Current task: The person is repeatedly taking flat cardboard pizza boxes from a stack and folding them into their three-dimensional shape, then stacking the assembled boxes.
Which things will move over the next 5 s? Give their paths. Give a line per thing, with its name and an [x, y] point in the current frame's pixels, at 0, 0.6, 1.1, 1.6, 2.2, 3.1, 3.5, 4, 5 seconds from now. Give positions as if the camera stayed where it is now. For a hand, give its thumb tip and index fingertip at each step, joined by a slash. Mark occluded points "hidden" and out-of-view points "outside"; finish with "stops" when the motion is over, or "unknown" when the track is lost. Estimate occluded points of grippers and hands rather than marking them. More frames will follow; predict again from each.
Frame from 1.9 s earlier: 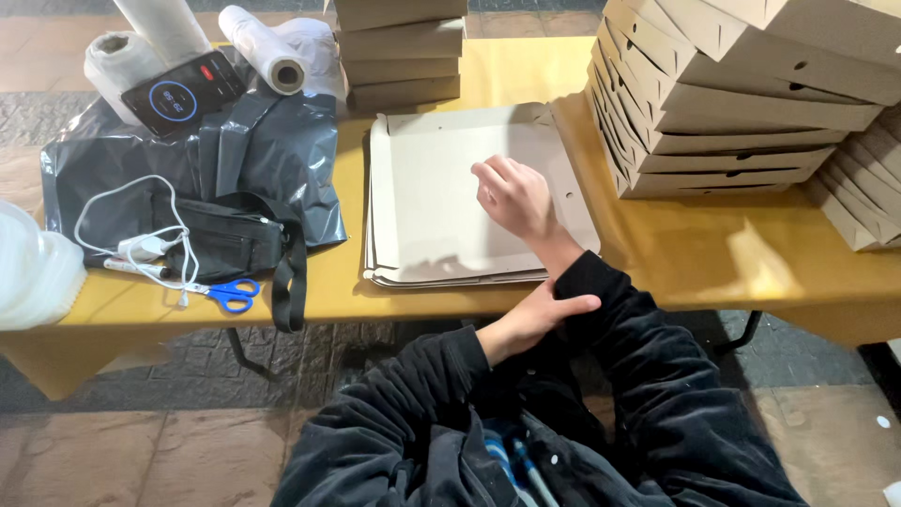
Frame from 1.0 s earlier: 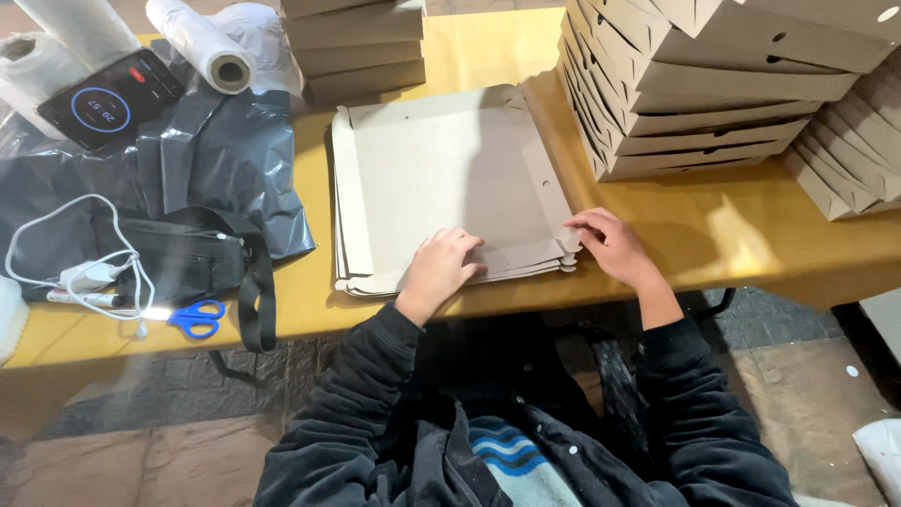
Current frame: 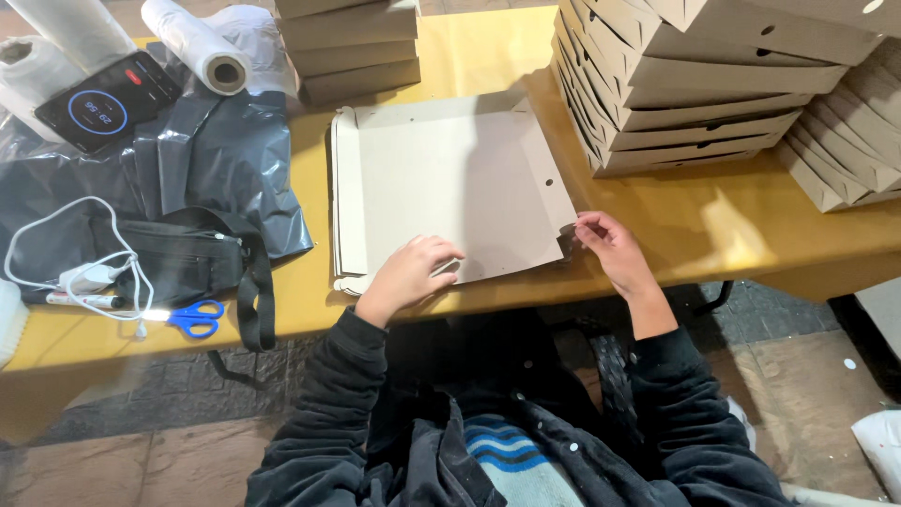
brown cardboard pizza box: [450, 187] [449, 181] [450, 181] [447, 184] [445, 185] [467, 195] [472, 188] [477, 177] [462, 191]
tall stack of folded pizza boxes: [693, 85] [693, 85] [693, 85] [693, 85] [693, 85] [692, 78] [686, 48] [679, 26] [654, 52]
left hand: [460, 290]/[465, 263] [452, 256]/[455, 253] [453, 252]/[456, 254] [461, 259]/[462, 258] [425, 277]/[429, 261] [431, 303]/[437, 299] [443, 303]/[453, 295] [439, 283]/[450, 278] [446, 295]/[452, 278]
right hand: [578, 231]/[574, 225] [575, 235]/[572, 230] [566, 233]/[568, 229] [553, 240]/[563, 223] [561, 234]/[566, 222] [627, 147]/[661, 140] [628, 103]/[658, 99] [610, 87]/[643, 77] [461, 310]/[446, 295]

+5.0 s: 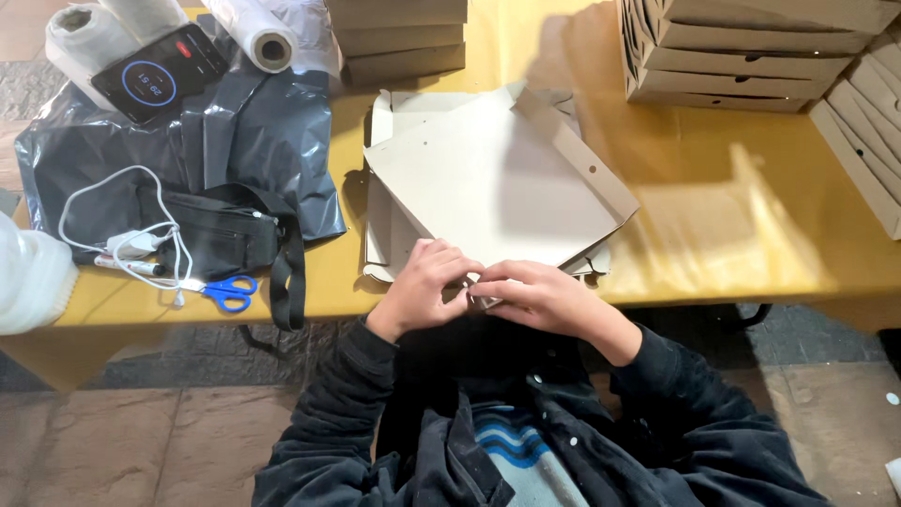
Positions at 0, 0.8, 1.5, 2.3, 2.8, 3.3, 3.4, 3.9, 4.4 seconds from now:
brown cardboard pizza box: [500, 187] [504, 196] [503, 189] [506, 196] [509, 192] [512, 193] [509, 195] [507, 192] [521, 201]
left hand: [474, 292]/[482, 276] [456, 285]/[458, 267] [411, 267]/[416, 268] [476, 309]/[480, 302] [482, 309]/[491, 299] [449, 279]/[470, 266] [433, 270]/[452, 258] [381, 249]/[402, 238] [452, 288]/[457, 287]
right hand: [488, 310]/[475, 293] [481, 320]/[484, 289] [577, 286]/[566, 275] [501, 320]/[488, 311] [497, 311]/[485, 306] [490, 313]/[492, 288] [496, 312]/[496, 292] [579, 291]/[567, 286] [566, 289]/[547, 261]

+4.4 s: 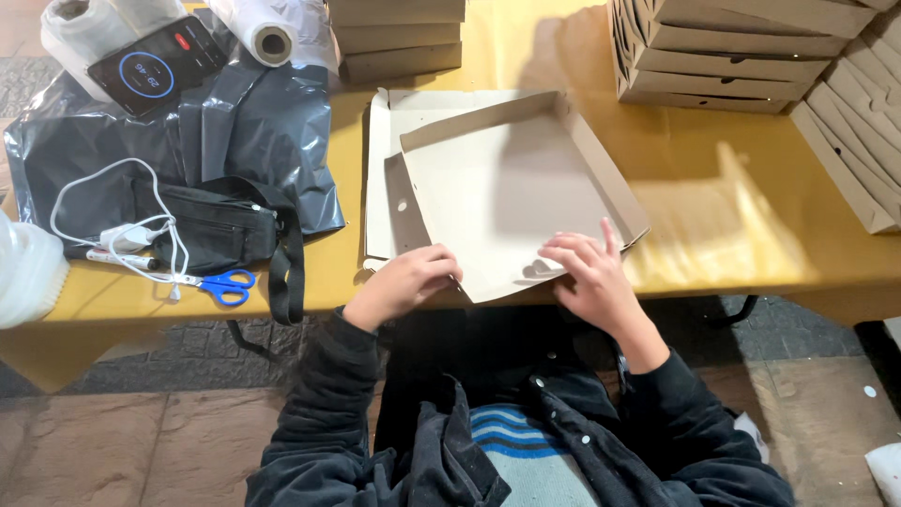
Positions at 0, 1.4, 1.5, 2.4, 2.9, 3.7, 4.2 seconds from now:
brown cardboard pizza box: [518, 194] [529, 179] [533, 180] [726, 158] outside outside outside
left hand: [450, 281]/[455, 279] [478, 287]/[475, 270] [475, 283]/[469, 268] [594, 283]/[587, 267] [805, 232]/[802, 207] outside outside
right hand: [561, 281]/[543, 253] [540, 275]/[544, 248] [562, 267]/[570, 236] [717, 268]/[749, 264] outside [823, 285]/[856, 268] outside

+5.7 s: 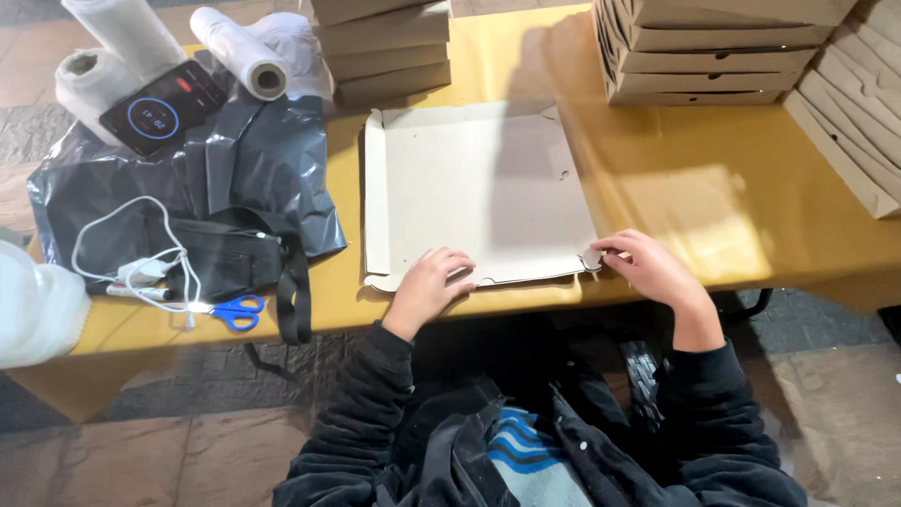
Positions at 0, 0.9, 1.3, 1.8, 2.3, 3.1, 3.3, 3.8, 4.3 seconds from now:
left hand: [473, 289]/[474, 270] [479, 290]/[472, 265] [480, 284]/[471, 265] [474, 278]/[473, 269] [484, 292]/[475, 266] [485, 290]/[481, 262] [479, 274]/[477, 265] [473, 265]/[470, 267] [474, 268]/[470, 269]
right hand: [606, 262]/[598, 249] [592, 261]/[587, 250] [596, 259]/[589, 245] [595, 260]/[590, 242] [596, 255]/[588, 237] [601, 235]/[596, 232] [606, 230]/[604, 228] [598, 252]/[598, 254] [580, 250]/[591, 227]

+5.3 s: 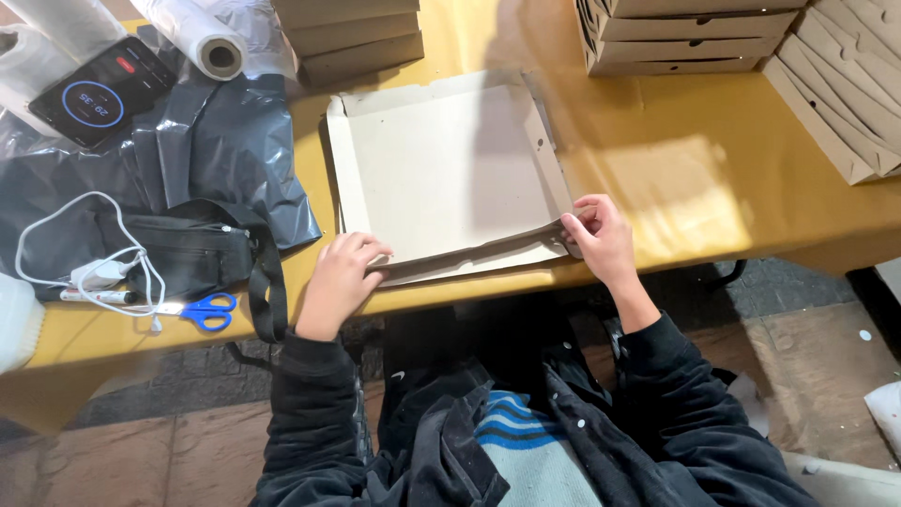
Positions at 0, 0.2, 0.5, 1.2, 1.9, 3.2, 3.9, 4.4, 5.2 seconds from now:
brown cardboard pizza box: [448, 169] [446, 169] [435, 154] [447, 159] [459, 188] [456, 193] [478, 177] stops
left hand: [385, 276]/[391, 259] [365, 277]/[375, 268] [375, 262]/[384, 262] [403, 261]/[411, 253] [449, 306]/[471, 272] [434, 282]/[435, 267] [405, 275]/[412, 272] [465, 301]/[478, 286] [469, 306]/[485, 275]
right hand: [563, 217]/[573, 207] [563, 219]/[575, 202] [531, 263]/[529, 224] [546, 240]/[540, 235] [477, 314]/[465, 315] [492, 301]/[482, 286] [585, 259]/[581, 250] [534, 259]/[521, 235] [476, 313]/[473, 306]

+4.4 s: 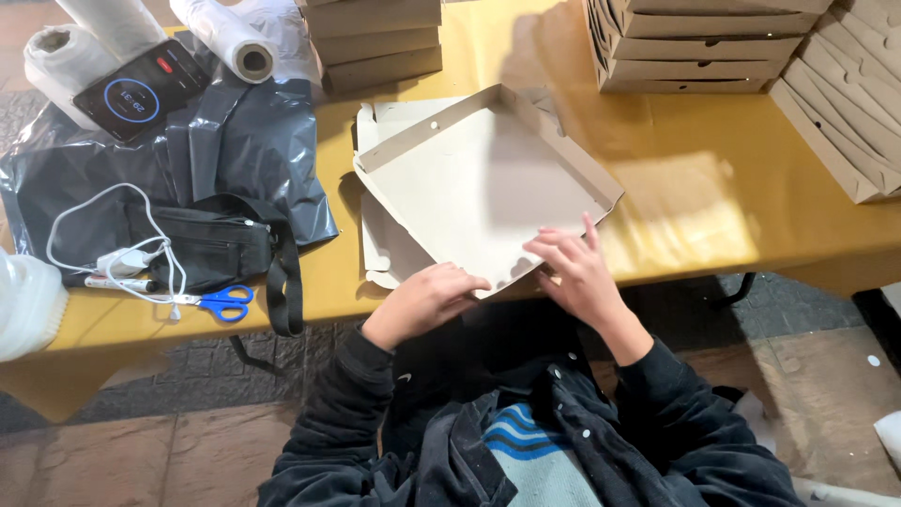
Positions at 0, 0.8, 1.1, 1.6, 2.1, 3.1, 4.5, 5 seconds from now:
brown cardboard pizza box: [490, 190] [489, 187] [490, 185] [491, 185] [488, 196] [516, 196] [518, 197] [488, 192]
left hand: [475, 303]/[488, 289] [478, 309]/[495, 279] [475, 306]/[496, 280] [471, 301]/[490, 281] [444, 284]/[449, 277] [456, 297]/[454, 300] [477, 308]/[480, 249] [408, 242]/[389, 257]
right hand: [543, 265]/[531, 241] [485, 316]/[483, 308] [483, 308]/[480, 299] [479, 300]/[478, 290] [487, 307]/[490, 299] [550, 283]/[528, 259] [487, 313]/[493, 298] [554, 295]/[549, 287]

